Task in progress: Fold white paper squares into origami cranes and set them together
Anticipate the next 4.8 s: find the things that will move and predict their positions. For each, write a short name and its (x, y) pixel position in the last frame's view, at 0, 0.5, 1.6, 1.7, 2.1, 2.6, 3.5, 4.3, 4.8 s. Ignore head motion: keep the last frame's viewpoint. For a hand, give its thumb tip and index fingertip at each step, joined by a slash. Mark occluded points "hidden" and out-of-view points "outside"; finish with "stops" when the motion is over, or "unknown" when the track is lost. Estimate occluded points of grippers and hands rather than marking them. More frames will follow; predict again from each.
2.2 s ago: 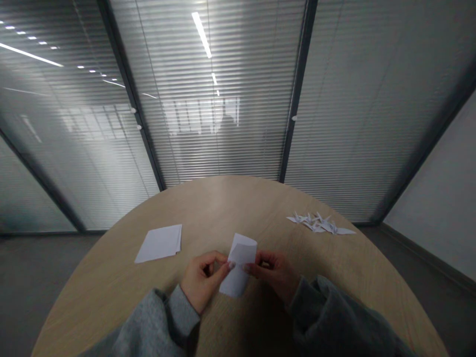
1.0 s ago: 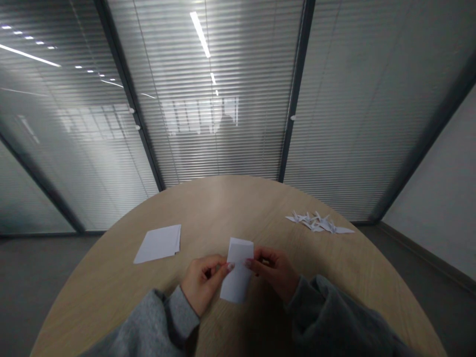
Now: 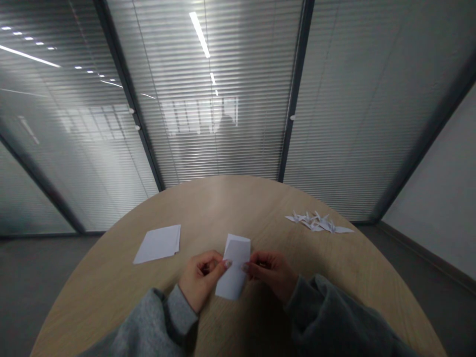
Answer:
right hand: (241, 264)/(249, 274) (245, 257)/(248, 264) (250, 251)/(252, 260) (251, 249)/(253, 258) (251, 249)/(254, 259) (248, 252)/(251, 260) (246, 257)/(254, 266) (253, 245)/(253, 262) (240, 263)/(248, 272)

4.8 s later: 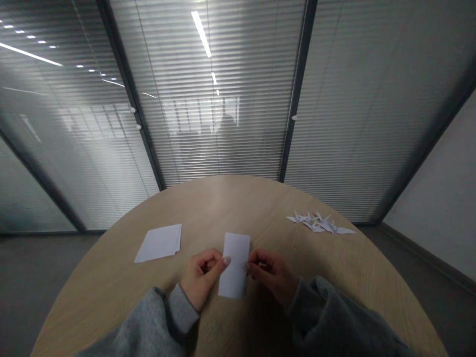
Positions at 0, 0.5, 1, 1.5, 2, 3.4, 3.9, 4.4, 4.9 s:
white creased paper square: (234, 265) (233, 263) (232, 261) (232, 259) (230, 256) (236, 265) (238, 272) (240, 276) (237, 260)
left hand: (231, 257)/(221, 273) (228, 256)/(219, 272) (228, 255)/(217, 270) (227, 254)/(217, 269) (224, 251)/(217, 266) (233, 260)/(228, 273) (236, 264)/(227, 280) (240, 268)/(229, 283) (228, 252)/(228, 270)
right hand: (242, 264)/(250, 272) (241, 266)/(246, 275) (241, 269)/(242, 280) (239, 271)/(241, 286) (239, 273)/(244, 284) (243, 265)/(245, 285) (247, 257)/(251, 281) (254, 247)/(254, 272) (245, 257)/(247, 267)

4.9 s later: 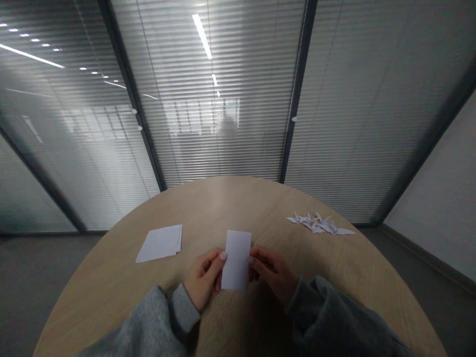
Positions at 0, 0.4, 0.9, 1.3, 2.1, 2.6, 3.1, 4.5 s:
white creased paper square: (237, 260) (238, 260) (237, 264) (236, 260) (241, 261) (240, 253) (241, 263) (240, 287)
left hand: (228, 252)/(228, 270) (228, 252)/(230, 267) (235, 262)/(236, 266) (226, 263)/(232, 266) (227, 264)/(235, 258) (226, 251)/(230, 255) (223, 254)/(230, 256) (227, 264)/(240, 269)
right hand: (245, 257)/(247, 267) (247, 253)/(248, 266) (246, 255)/(248, 267) (237, 266)/(241, 255) (243, 265)/(239, 247) (251, 251)/(243, 247) (253, 255)/(244, 254) (240, 266)/(247, 273)

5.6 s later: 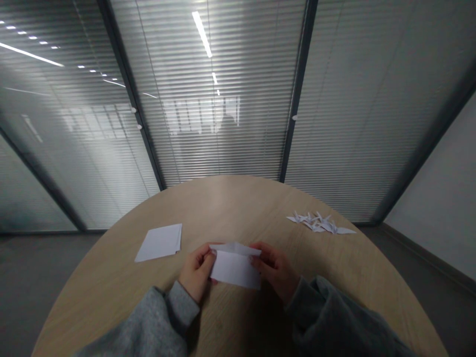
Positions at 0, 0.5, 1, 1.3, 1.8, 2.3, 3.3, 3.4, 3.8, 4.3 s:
white creased paper square: (235, 264) (240, 252) (241, 269) (243, 272) (243, 272) (245, 271) (238, 254) (238, 256) (239, 256) (241, 262)
left hand: (221, 251)/(225, 253) (226, 260)/(230, 249) (237, 273)/(238, 261) (237, 277)/(241, 268) (229, 277)/(233, 277) (228, 281)/(235, 245) (217, 263)/(227, 259) (217, 261)/(226, 258) (217, 264)/(227, 259) (219, 268)/(232, 265)
right hand: (246, 259)/(245, 256) (250, 251)/(245, 244) (244, 260)/(240, 250) (243, 261)/(242, 251) (241, 266)/(243, 256) (244, 264)/(245, 256) (258, 266)/(246, 249) (254, 269)/(244, 250) (247, 267)/(242, 258) (248, 274)/(242, 263)

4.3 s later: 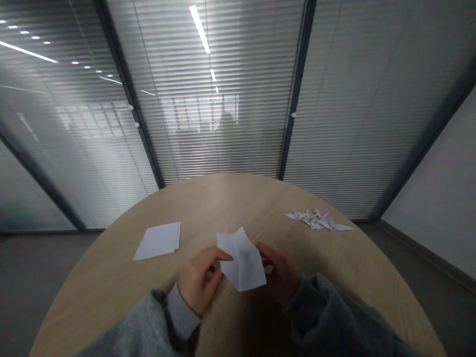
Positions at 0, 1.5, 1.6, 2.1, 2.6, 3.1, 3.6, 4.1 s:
white creased paper square: (240, 260) (236, 260) (236, 261) (241, 263) (241, 279) (240, 266) (237, 270) (237, 269)
left hand: (219, 266)/(231, 263) (220, 269)/(228, 268) (221, 269)/(229, 268) (224, 266)/(231, 262) (225, 278)/(236, 258) (220, 276)/(232, 265) (222, 278)/(234, 266) (224, 278)/(235, 264)
right hand: (247, 272)/(242, 261) (253, 267)/(255, 267) (250, 265)/(252, 263) (245, 271)/(244, 241) (248, 282)/(246, 238) (252, 273)/(248, 270) (250, 271)/(250, 274) (251, 270)/(243, 270)

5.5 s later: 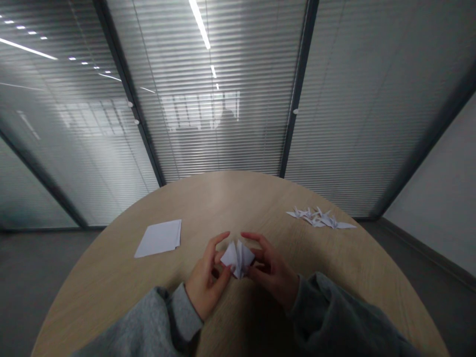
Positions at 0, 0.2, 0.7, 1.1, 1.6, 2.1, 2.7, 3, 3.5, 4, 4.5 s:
white creased paper square: (237, 259) (238, 261) (238, 259) (238, 262) (240, 263) (243, 255) (243, 251) (245, 255) (247, 263) (246, 264) (240, 271)
left hand: (236, 265)/(229, 234) (237, 267)/(230, 236) (241, 269)/(229, 235) (238, 267)/(228, 236) (236, 267)/(234, 266) (237, 271)/(236, 269) (230, 259)/(233, 263) (232, 261)/(236, 265) (232, 261)/(236, 255) (228, 259)/(233, 264) (232, 265)/(237, 270)
right hand: (239, 268)/(241, 237) (240, 266)/(239, 245) (243, 262)/(245, 243) (245, 261)/(243, 264) (245, 257)/(250, 262) (247, 256)/(251, 256) (247, 259)/(258, 242) (246, 259)/(249, 242) (246, 257)/(252, 260) (247, 256)/(249, 258) (247, 268)/(245, 268)

